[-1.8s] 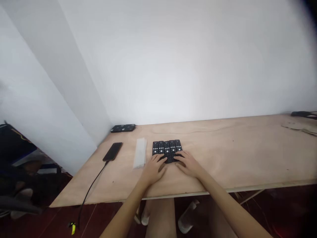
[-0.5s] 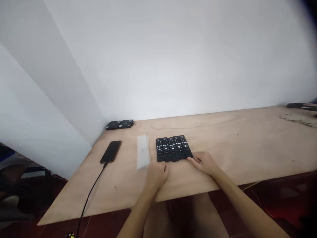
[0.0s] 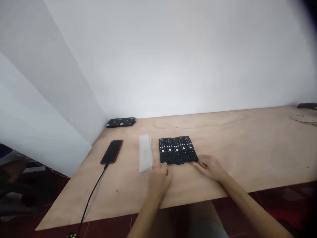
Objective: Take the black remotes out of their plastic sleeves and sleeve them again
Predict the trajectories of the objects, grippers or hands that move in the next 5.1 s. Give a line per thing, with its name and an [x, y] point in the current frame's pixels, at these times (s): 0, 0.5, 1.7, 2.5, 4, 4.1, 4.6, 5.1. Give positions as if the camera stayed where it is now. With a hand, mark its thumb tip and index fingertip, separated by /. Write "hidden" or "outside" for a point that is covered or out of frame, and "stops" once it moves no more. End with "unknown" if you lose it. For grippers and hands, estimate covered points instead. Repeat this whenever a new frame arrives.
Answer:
black remote control: [163, 151] [163, 151] [176, 178] [186, 179] [194, 177] [194, 177] [193, 178] [194, 180]
left hand: [164, 170]/[166, 175] [164, 170]/[166, 176] [173, 196]/[180, 186] [180, 180]/[180, 175] [170, 185]/[168, 172] [170, 186]/[168, 172] [178, 186]/[179, 175] [183, 187]/[186, 176]
right hand: [195, 163]/[206, 170] [192, 167]/[203, 173] [187, 202]/[182, 183] [199, 180]/[190, 170] [199, 186]/[190, 171] [199, 185]/[190, 170] [197, 187]/[189, 174] [196, 188]/[188, 174]

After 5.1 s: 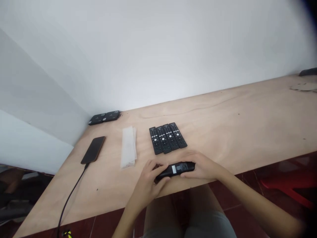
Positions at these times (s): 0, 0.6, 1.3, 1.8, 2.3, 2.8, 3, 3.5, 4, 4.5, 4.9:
black remote control: [174, 170] [176, 165] [178, 163] [194, 161] [195, 167] [194, 164] [195, 165] [192, 167] [179, 173] [173, 171] [154, 181]
clear plastic sleeve: [128, 147] [128, 147] [140, 159] [152, 162] [152, 161] [148, 168] [147, 172] [147, 173] [149, 177] [148, 178] [155, 180]
left hand: [168, 177]/[170, 165] [152, 171]/[159, 164] [146, 176]/[147, 179] [167, 171]/[168, 175] [169, 164]/[170, 164] [172, 171]/[172, 165] [171, 174]/[174, 166] [171, 174]/[172, 165] [174, 179]/[175, 165] [166, 177]/[168, 161] [175, 176]/[181, 162]
right hand: [180, 178]/[170, 164] [181, 166]/[175, 161] [182, 172]/[174, 156] [203, 168]/[188, 156] [204, 171]/[189, 165] [202, 170]/[188, 157] [203, 171]/[187, 158] [201, 171]/[186, 160] [185, 178]/[173, 170] [193, 159]/[185, 154] [177, 161]/[171, 152]

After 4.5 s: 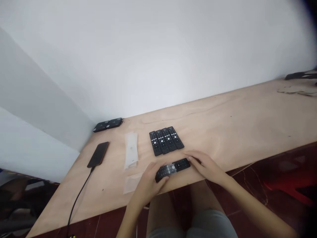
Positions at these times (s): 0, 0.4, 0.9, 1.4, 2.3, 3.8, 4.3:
black remote control: [171, 169] [155, 178] [162, 173] [163, 171] [151, 160] [147, 141] [147, 141]
black remote control: [155, 143] [155, 143] [155, 143] [155, 143] [155, 143] [161, 154] [169, 165]
clear plastic sleeve: [149, 177] [156, 178] [166, 173] [166, 171] [154, 165] [147, 145] [147, 145]
left hand: [165, 176]/[167, 161] [174, 175]/[179, 162] [171, 176]/[173, 173] [165, 176]/[164, 168] [156, 170]/[158, 162] [161, 176]/[171, 165] [152, 175]/[163, 162]
right hand: [190, 158]/[183, 154] [176, 161]/[170, 153] [190, 168]/[184, 167] [190, 177]/[182, 179] [179, 188]/[179, 193] [174, 165]/[169, 154] [175, 183]/[176, 176]

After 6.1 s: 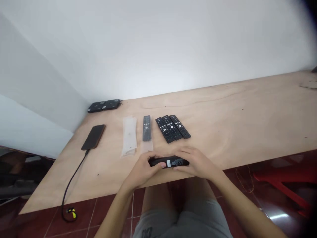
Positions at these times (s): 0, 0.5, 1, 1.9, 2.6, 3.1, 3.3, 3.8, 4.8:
black remote control: [168, 163] [168, 162] [168, 160] [169, 159] [168, 163] [173, 159] [174, 155] [176, 153] [186, 159]
clear plastic sleeve: [129, 136] [129, 136] [129, 136] [129, 136] [129, 136] [129, 136] [129, 136] [137, 148] [146, 153]
left hand: [165, 163]/[165, 159] [164, 164]/[164, 158] [160, 165]/[162, 154] [149, 168]/[149, 153] [164, 169]/[166, 159] [150, 160]/[156, 153] [131, 154]/[135, 146] [143, 159]/[144, 158] [164, 163]/[166, 161]
right hand: [174, 169]/[171, 156] [175, 167]/[169, 154] [175, 165]/[169, 153] [176, 167]/[169, 154] [174, 171]/[169, 158] [177, 158]/[171, 155] [179, 154]/[171, 150] [180, 158]/[173, 147] [189, 165]/[179, 152]

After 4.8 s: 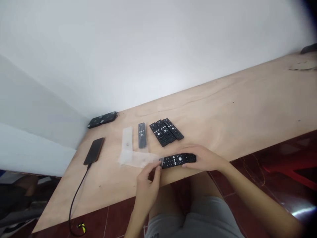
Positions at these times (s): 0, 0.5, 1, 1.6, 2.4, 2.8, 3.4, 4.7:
black remote control: [178, 160] [176, 160] [173, 161] [167, 165] [155, 173] [170, 163] [167, 161] [149, 134]
clear plastic sleeve: [141, 159] [142, 160] [142, 169] [145, 173] [155, 173] [172, 162] [170, 165] [151, 139]
left hand: [159, 167]/[162, 165] [160, 167]/[161, 158] [167, 171]/[165, 157] [167, 170]/[168, 155] [169, 171]/[172, 154] [162, 169]/[164, 164] [148, 158]/[152, 155] [152, 161]/[155, 154]
right hand: [184, 165]/[173, 155] [182, 166]/[174, 154] [180, 167]/[173, 156] [172, 172]/[163, 159] [171, 161]/[164, 151] [191, 154]/[186, 154] [185, 177]/[174, 172] [162, 156]/[156, 150]

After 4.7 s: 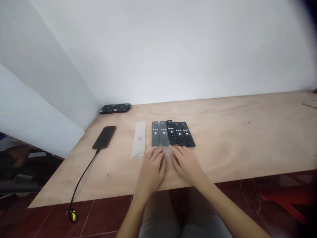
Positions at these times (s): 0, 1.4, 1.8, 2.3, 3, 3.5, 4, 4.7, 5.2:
black remote control: [172, 133] [175, 143] [189, 169] [175, 163] [175, 165] [177, 165] [177, 166] [177, 166] [183, 160]
left hand: [164, 160]/[167, 154] [163, 160]/[166, 156] [174, 173]/[176, 159] [167, 161]/[168, 163] [169, 163]/[168, 160] [162, 170]/[163, 159] [161, 172]/[162, 160] [171, 173]/[174, 162] [135, 154]/[136, 150]
right hand: [174, 157]/[169, 150] [176, 164]/[175, 153] [207, 184]/[199, 182] [188, 170]/[182, 154] [184, 170]/[178, 157] [185, 171]/[179, 159] [184, 173]/[178, 159] [185, 173]/[178, 160] [189, 159]/[183, 153]

